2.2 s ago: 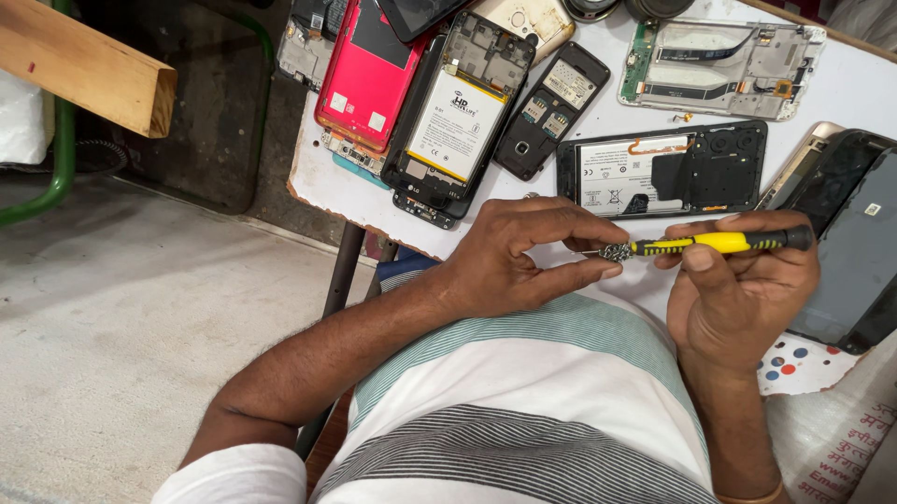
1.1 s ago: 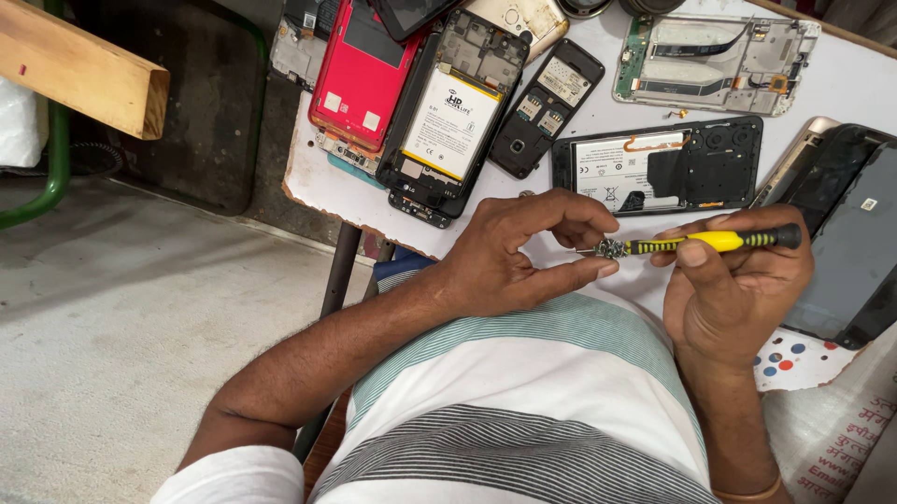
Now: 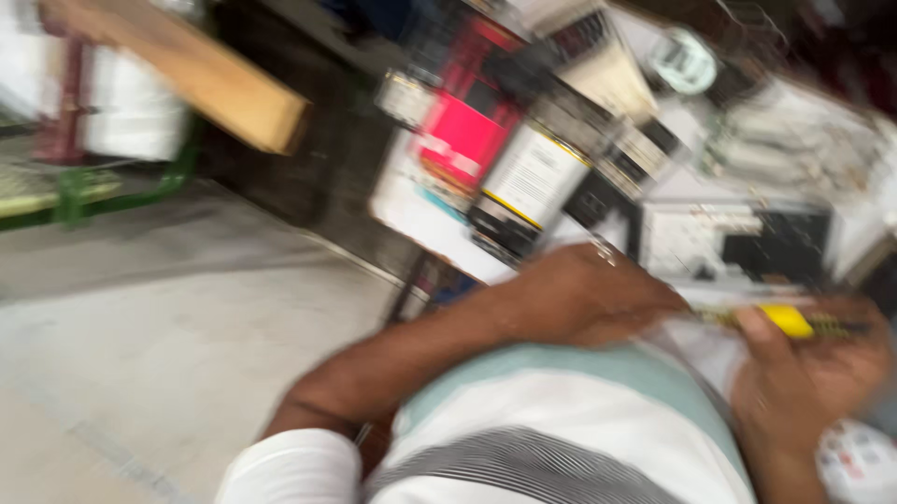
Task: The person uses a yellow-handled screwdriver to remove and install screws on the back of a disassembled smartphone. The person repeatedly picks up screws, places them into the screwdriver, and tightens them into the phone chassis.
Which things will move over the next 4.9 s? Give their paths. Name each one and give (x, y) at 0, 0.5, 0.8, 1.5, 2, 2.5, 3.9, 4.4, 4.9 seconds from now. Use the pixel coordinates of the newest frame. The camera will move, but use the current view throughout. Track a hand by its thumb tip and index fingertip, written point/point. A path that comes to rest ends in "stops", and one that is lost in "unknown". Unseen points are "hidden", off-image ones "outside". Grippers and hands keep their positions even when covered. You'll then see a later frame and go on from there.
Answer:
yellow and black screwdriver: (782, 321) (811, 333) (830, 342) (879, 363) (839, 367) (837, 377) (887, 346) (783, 253) (808, 300)
left hand: (652, 328)/(676, 311) (679, 333)/(695, 314) (691, 335)/(696, 321) (666, 263)/(680, 287) (672, 272)/(680, 301) (674, 275)/(682, 306) (654, 271)/(649, 278) (636, 297)/(631, 273) (628, 306)/(649, 216)
right hand: (731, 292)/(777, 295) (651, 201)/(681, 198) (671, 228)/(702, 230) (858, 364)/outside (815, 356)/(886, 373) (810, 362)/(882, 381) (858, 340)/outside (767, 265)/(862, 254) (784, 300)/(890, 298)

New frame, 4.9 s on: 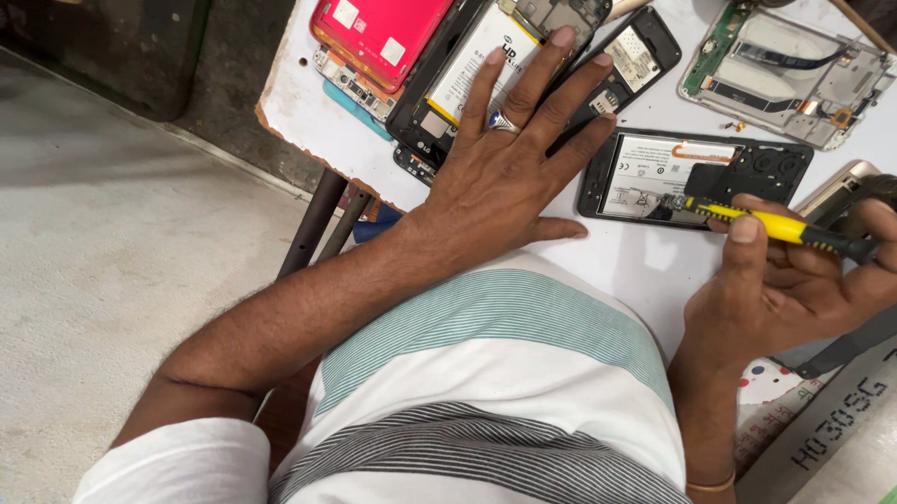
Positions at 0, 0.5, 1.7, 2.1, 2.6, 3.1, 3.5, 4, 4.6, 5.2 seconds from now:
yellow and black screwdriver: (768, 224) (769, 210) (701, 187) (682, 163) (687, 155) (698, 147) (678, 154) (685, 151) (668, 162) (663, 180)
left hand: (575, 240)/(607, 130) (581, 241)/(610, 140) (572, 238)/(584, 148) (572, 239)/(586, 146) (575, 237)/(586, 147) (579, 243)/(593, 145) (581, 244)/(593, 149) stops
right hand: (742, 225)/(854, 220) (744, 216)/(861, 199) (682, 191)/(783, 179) (658, 166)/(760, 129) (650, 158)/(770, 124) (655, 153)/(789, 118) (635, 158)/(753, 124) (634, 163)/(769, 129) (626, 166)/(736, 134) (620, 170)/(731, 150)

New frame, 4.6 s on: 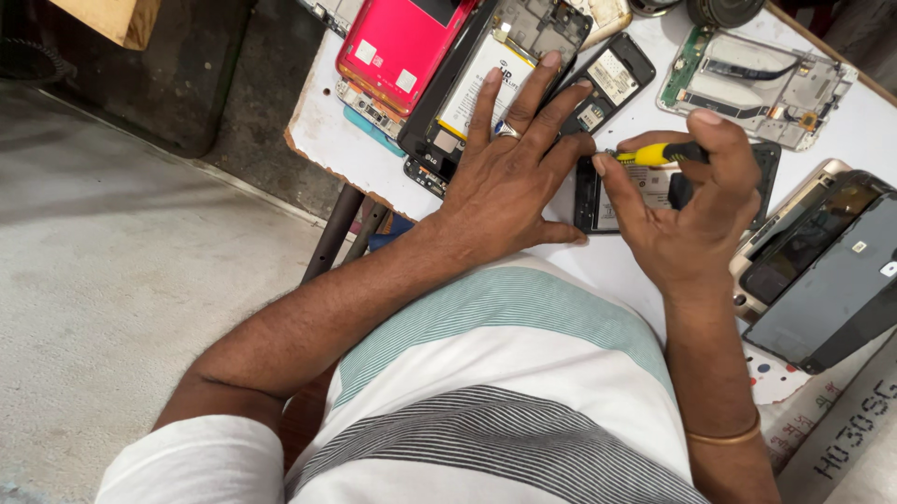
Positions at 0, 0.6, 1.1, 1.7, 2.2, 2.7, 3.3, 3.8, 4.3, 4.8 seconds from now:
yellow and black screwdriver: (649, 154) (645, 170) (655, 155) (634, 160) hidden hidden hidden (629, 199) (625, 185) (626, 177)
black smartphone with exposed white battery and orange cable: (674, 189) (674, 189) (674, 189) (676, 194) (683, 192) (685, 191) (685, 204) (660, 201) (663, 201) (641, 214)
left hand: (576, 244)/(582, 152) (575, 245)/(579, 155) (574, 246)/(577, 154) (578, 245)/(586, 152) (586, 241)/(591, 150) (589, 244)/(593, 152) (592, 262)/(591, 166) (568, 257)/(570, 170) (563, 201)/(573, 162) (553, 260)/(559, 177)
right hand: (614, 163)/(702, 122) (609, 167)/(698, 136) (612, 156)/(721, 119) (606, 169)/(680, 130) (615, 169)/(660, 136) (625, 166)/(677, 132) (618, 177)/(683, 155) (596, 201)/(647, 178) (598, 183)/(656, 153) (600, 196)/(672, 156)

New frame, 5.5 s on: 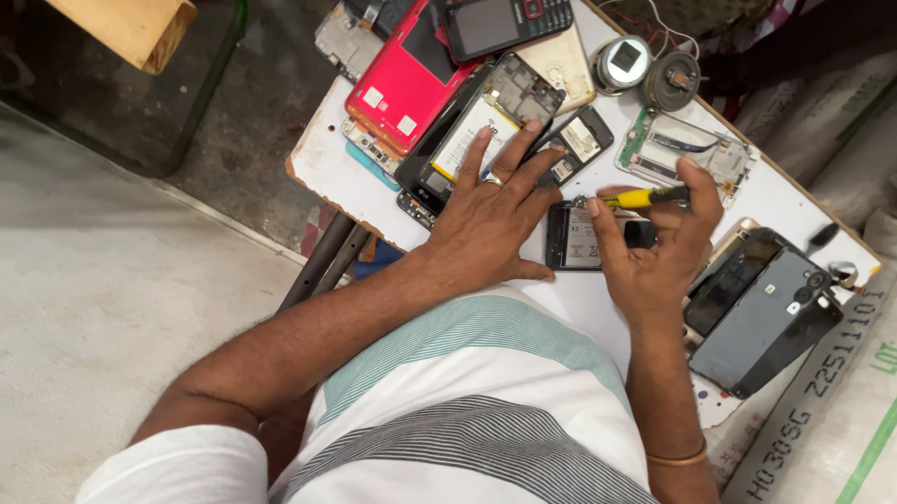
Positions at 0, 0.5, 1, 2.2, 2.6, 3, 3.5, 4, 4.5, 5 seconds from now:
yellow and black screwdriver: (632, 199) (625, 199) (781, 266) hidden (766, 356) (754, 350) (717, 304) (714, 300) (701, 298) (751, 339)
black smartphone with exposed white battery and orange cable: (625, 237) (625, 237) (625, 237) (625, 237) (625, 237) (625, 237) (625, 237) (629, 233) (632, 245) (678, 246)
left hand: (547, 282)/(552, 201) (556, 277)/(558, 196) (579, 313)/(590, 228) outside (457, 341)/(400, 349) (411, 309)/(382, 308) (424, 302)/(419, 292) (547, 250)/(598, 188) (555, 292)/(590, 226) (617, 348)/(631, 290)
right hand: (596, 205)/(681, 167) (589, 192)/(661, 164) (725, 262)/(817, 257) (686, 358)/(739, 369) (735, 364)/(756, 372) (747, 346)/(735, 351) (700, 312)/(728, 309) (690, 300)/(766, 280) (681, 296)/(759, 272) (715, 335)/(819, 356)

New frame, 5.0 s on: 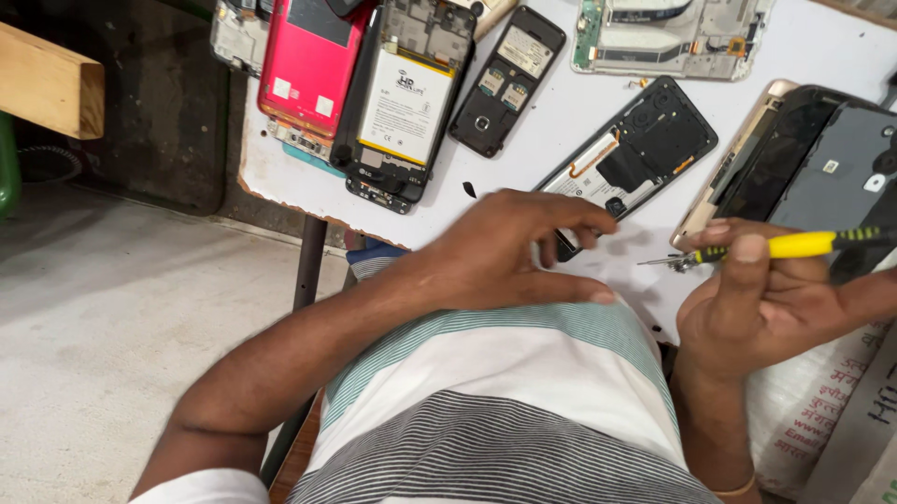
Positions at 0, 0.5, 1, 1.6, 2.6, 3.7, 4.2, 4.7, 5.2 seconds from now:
yellow and black screwdriver: (790, 246) (730, 198) (729, 190) (714, 188) (709, 209) (699, 205) (695, 202) (707, 204) (710, 206)
left hand: (596, 297)/(609, 223) (602, 248)/(615, 222) (593, 240)/(617, 199) (611, 255)/(613, 232) (598, 232)/(601, 204) (604, 251)/(609, 221) (601, 248)/(600, 224) (589, 234)/(597, 215) (589, 207)/(585, 191)
right hand: (740, 249)/(892, 251) (704, 213)/(839, 166) (705, 197)/(819, 150) (699, 206)/(789, 150) (689, 211)/(774, 173) (683, 218)/(767, 158) (681, 213)/(756, 157) (688, 210)/(770, 169) (686, 206)/(770, 166)

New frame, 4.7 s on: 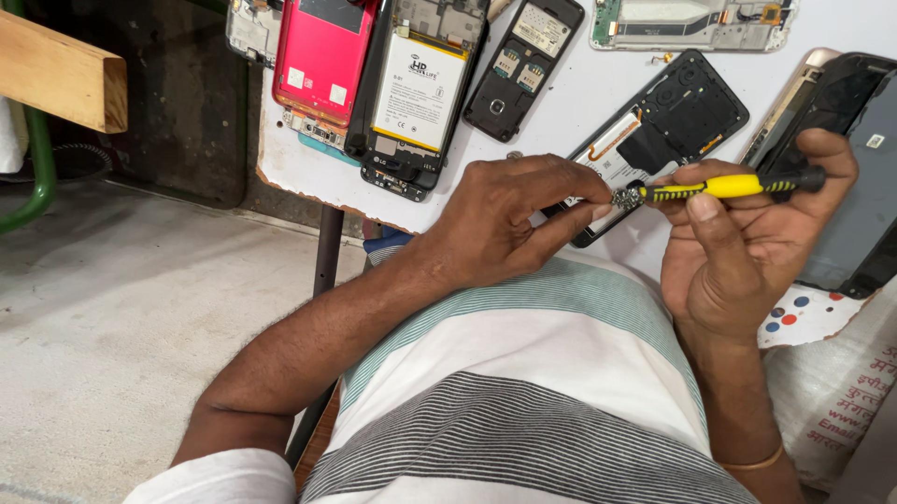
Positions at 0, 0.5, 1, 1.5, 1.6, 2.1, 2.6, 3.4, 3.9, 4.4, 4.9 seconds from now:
yellow and black screwdriver: (725, 186) (727, 188) (718, 190) (713, 189) (712, 185) (722, 196) (724, 210) (749, 197) (788, 198) (756, 220) (705, 201)
left hand: (598, 217)/(606, 198) (598, 190)/(593, 173) (600, 226)/(605, 201) (598, 241)/(607, 214) (600, 241)/(604, 214) (598, 225)/(598, 203) (593, 219)/(594, 203) (560, 183)/(550, 183) (578, 200)/(574, 182) (469, 175)/(470, 161) (487, 212)/(497, 205)
right hand: (703, 193)/(792, 148) (701, 188)/(791, 144) (701, 203)/(778, 145) (703, 202)/(763, 150) (703, 198)/(759, 150) (708, 199)/(767, 174) (699, 211)/(775, 195) (726, 206)/(810, 178) (759, 203)/(852, 178) (724, 222)/(801, 191) (684, 207)/(754, 164)

